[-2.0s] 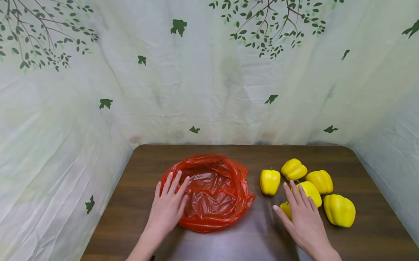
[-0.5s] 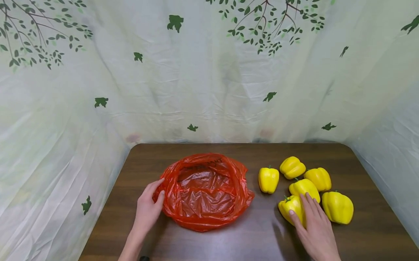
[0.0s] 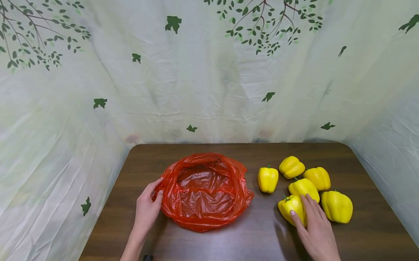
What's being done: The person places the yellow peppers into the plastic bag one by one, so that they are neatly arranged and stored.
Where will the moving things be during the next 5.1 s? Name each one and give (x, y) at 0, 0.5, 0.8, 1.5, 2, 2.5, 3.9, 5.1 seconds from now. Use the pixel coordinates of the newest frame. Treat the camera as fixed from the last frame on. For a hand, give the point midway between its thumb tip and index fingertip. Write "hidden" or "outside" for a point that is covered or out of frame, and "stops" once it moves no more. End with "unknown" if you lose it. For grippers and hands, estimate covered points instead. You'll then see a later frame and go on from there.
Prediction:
yellow bell pepper: (291, 209) (292, 210) (292, 210) (291, 210) (289, 209) (286, 205) (264, 190) (227, 184)
right hand: (289, 202) (287, 204) (286, 206) (286, 205) (284, 204) (283, 202) (265, 186) (227, 182)

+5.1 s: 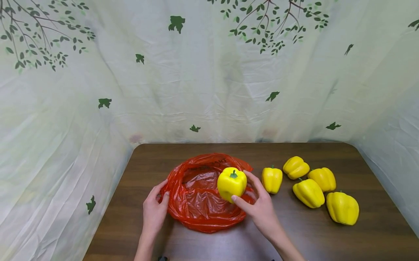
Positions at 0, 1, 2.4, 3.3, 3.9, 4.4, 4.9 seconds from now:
yellow bell pepper: (232, 184) (213, 180) (197, 180) stops
right hand: (232, 182) (211, 175) (196, 174) stops

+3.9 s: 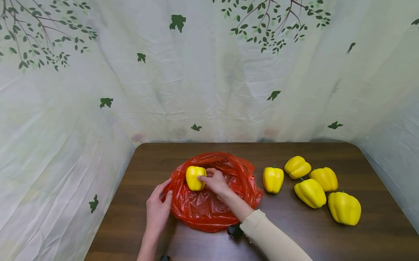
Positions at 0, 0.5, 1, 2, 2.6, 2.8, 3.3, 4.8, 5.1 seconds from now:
right hand: (197, 173) (197, 173) (198, 173) (198, 173) (200, 174) (201, 175) (204, 180) (241, 174) (249, 174)

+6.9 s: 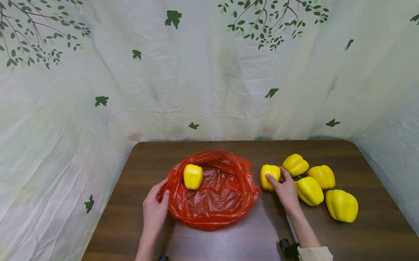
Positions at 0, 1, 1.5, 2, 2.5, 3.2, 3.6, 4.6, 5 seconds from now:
yellow bell pepper: (270, 177) (272, 178) (273, 177) (272, 173) (267, 168) (253, 167) (241, 171) (222, 173) (218, 174)
right hand: (268, 169) (269, 171) (269, 171) (269, 167) (265, 163) (251, 163) (239, 167) (220, 168) (215, 169)

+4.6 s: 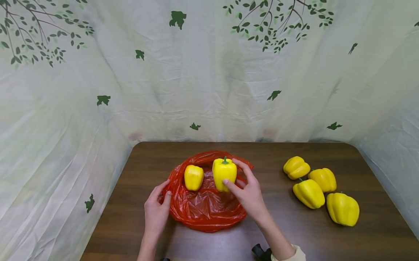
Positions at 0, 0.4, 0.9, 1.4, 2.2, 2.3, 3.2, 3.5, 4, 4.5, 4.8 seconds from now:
yellow bell pepper: (225, 175) (220, 176) (215, 177) stops
right hand: (222, 170) (217, 170) (212, 170) stops

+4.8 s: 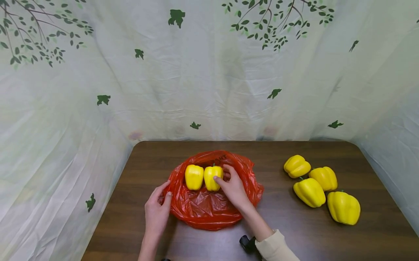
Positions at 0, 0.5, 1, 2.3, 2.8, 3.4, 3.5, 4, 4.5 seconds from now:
right hand: (213, 170) (215, 170) (219, 173) (249, 171) (267, 167) (278, 163) (279, 162) (285, 161) (288, 159)

